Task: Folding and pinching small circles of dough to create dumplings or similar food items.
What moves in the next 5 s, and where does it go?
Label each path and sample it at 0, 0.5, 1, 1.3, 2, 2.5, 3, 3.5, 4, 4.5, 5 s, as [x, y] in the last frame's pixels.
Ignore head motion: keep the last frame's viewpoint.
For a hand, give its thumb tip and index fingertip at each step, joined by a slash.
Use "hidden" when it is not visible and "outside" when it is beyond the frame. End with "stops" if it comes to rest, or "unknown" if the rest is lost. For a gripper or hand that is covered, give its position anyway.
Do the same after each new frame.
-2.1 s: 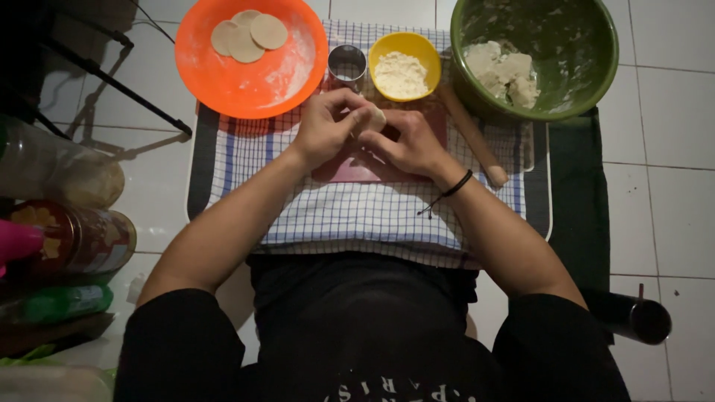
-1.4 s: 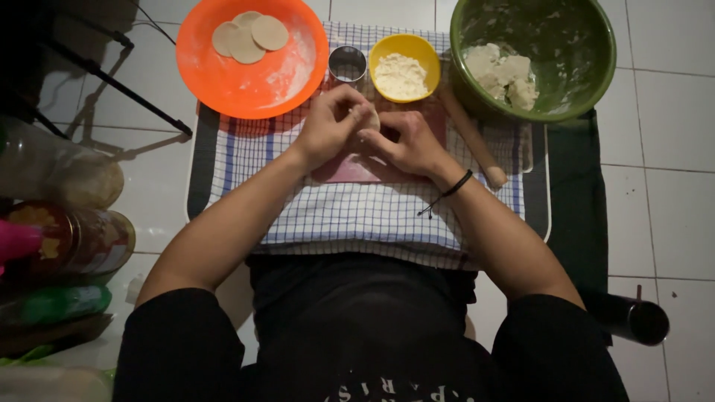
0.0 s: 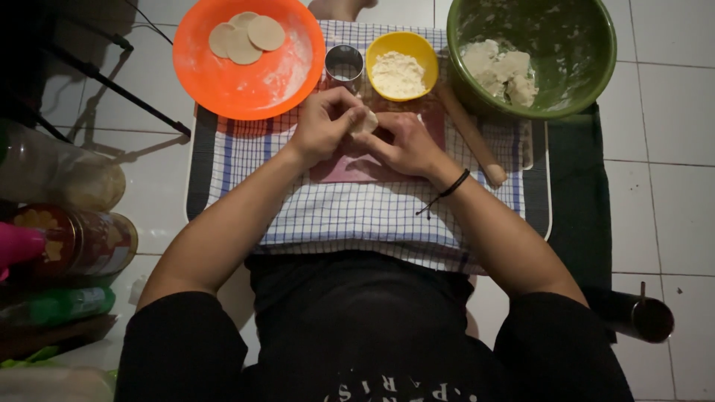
left hand: [366, 104]/[367, 106] [374, 115]/[374, 112] [375, 114]/[375, 105] [373, 114]/[372, 111] [360, 100]/[367, 100] [365, 106]/[369, 96] [371, 104]/[377, 93] [359, 90]/[363, 95] [370, 101]/[371, 100] [370, 103]/[375, 84] [367, 103]/[372, 100]
right hand: [357, 138]/[376, 144] [358, 135]/[374, 147] [367, 132]/[383, 146] [361, 136]/[378, 148] [358, 135]/[380, 147] [356, 130]/[377, 142] [366, 126]/[381, 144] [355, 128]/[374, 133] [364, 120]/[378, 136] [362, 123]/[376, 131] [363, 127]/[372, 132]

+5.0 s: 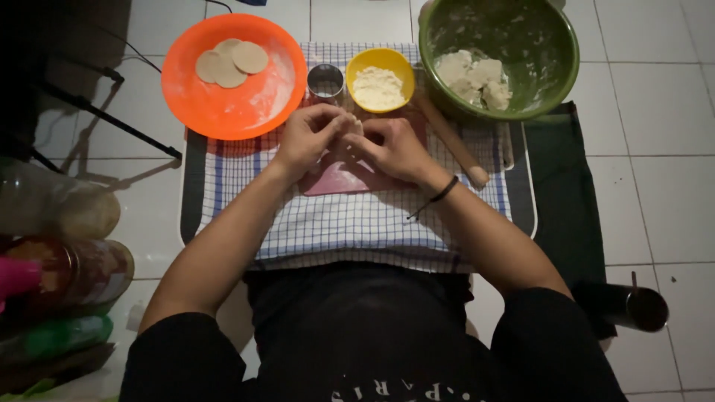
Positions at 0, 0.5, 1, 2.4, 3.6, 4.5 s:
small round dough wrapper: [352, 127] [362, 139] [382, 143] [384, 128] stops
left hand: [349, 117]/[354, 114] [366, 133]/[370, 120] [387, 133]/[382, 130] [467, 55]/[438, 61] [465, 53]/[434, 61] [482, 6]/[469, 18]
right hand: [347, 140]/[356, 144] [363, 144]/[367, 151] [424, 107]/[421, 104] [488, 25]/[479, 21] [487, 41]/[481, 49] [468, 45]/[473, 58]

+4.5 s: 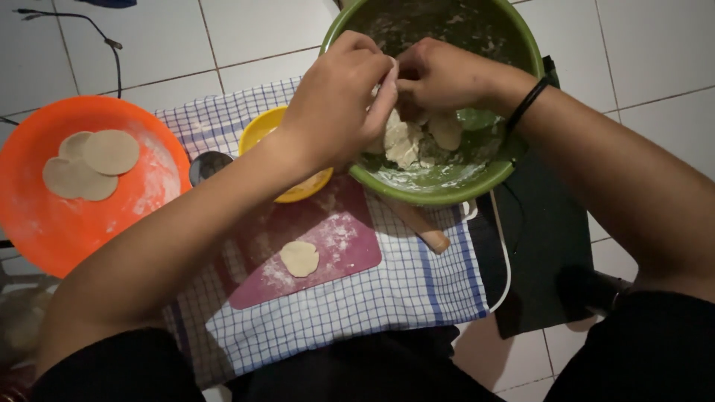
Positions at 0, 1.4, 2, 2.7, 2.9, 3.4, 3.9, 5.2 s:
small round dough wrapper: [299, 258] [299, 258] [299, 258] [294, 266] [290, 274] [289, 285] [290, 268] [270, 304]
left hand: [393, 80]/[381, 92] [380, 131]/[367, 121] [299, 245]/[302, 228] [309, 281]/[298, 244] [305, 288]/[294, 251] [295, 261]/[291, 240] [293, 267]/[293, 239] [310, 373]/[306, 342]
right hand: [396, 89]/[406, 105] [400, 68]/[401, 67] [410, 141]/[399, 133] [296, 287]/[293, 288] [292, 294]/[294, 294] [300, 298]/[260, 277] [296, 240]/[295, 232] [290, 139]/[301, 158]

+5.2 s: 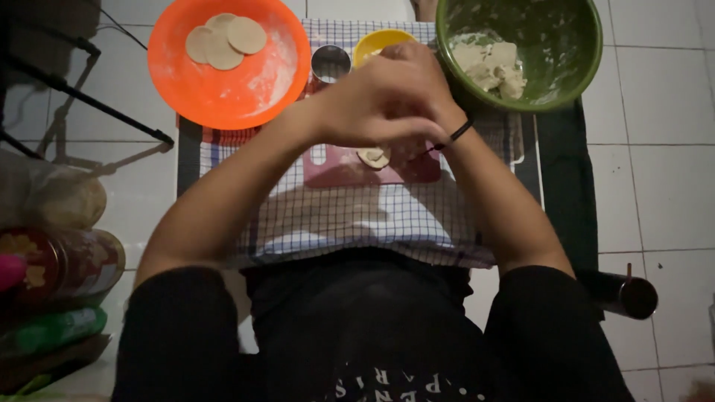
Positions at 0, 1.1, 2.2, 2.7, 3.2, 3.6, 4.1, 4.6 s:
left hand: [444, 142]/[437, 132] [373, 139]/[371, 117] [369, 165]/[369, 140] [369, 166]/[366, 136] [364, 163]/[365, 135] [365, 162]/[368, 134] [369, 165]/[366, 135] [367, 159]/[369, 130]
right hand: [388, 68]/[396, 81] [384, 74]/[385, 78] [367, 172]/[384, 155] [388, 84]/[401, 94] [382, 107]/[389, 116] [381, 123]/[382, 125] [390, 69]/[391, 80] [375, 151]/[386, 138]

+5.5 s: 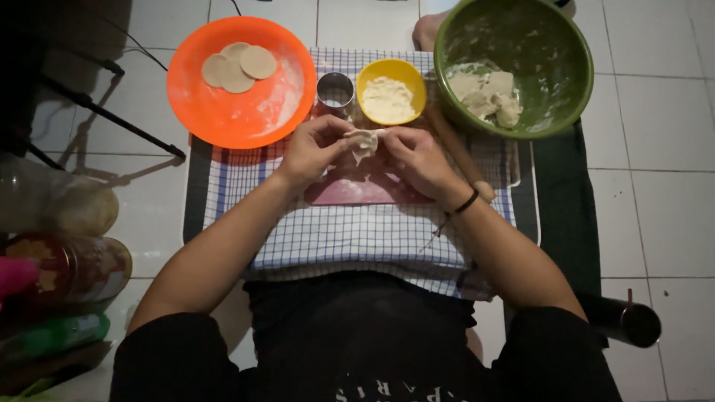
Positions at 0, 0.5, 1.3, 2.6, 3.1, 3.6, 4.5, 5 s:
left hand: [360, 140]/[359, 128] [367, 142]/[365, 128] [369, 153]/[368, 131] [364, 138]/[358, 134] [364, 143]/[363, 131] [365, 148]/[363, 125] [367, 146]/[362, 138] [358, 137]/[351, 127]
right hand: [378, 135]/[368, 141] [367, 135]/[360, 139] [366, 149]/[370, 147] [368, 142]/[368, 133] [376, 137]/[375, 122] [356, 157]/[355, 137] [369, 143]/[369, 140] [361, 147]/[364, 134]

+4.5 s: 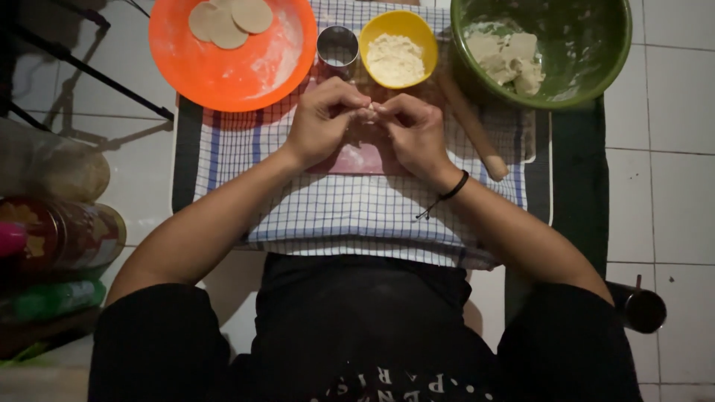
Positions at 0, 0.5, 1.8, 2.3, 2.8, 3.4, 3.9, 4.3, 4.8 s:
left hand: [371, 113]/[365, 103] [361, 102]/[354, 91] [367, 114]/[371, 99] [372, 109]/[370, 106] [367, 104]/[371, 90] [369, 108]/[369, 101] stops
right hand: [373, 109]/[373, 106] [364, 113]/[367, 99] [371, 101]/[375, 85] [371, 109]/[377, 106] [376, 107]/[372, 83] [375, 102]/[373, 101] [369, 102]/[366, 88] [378, 104]/[375, 94] [375, 104]/[367, 90]

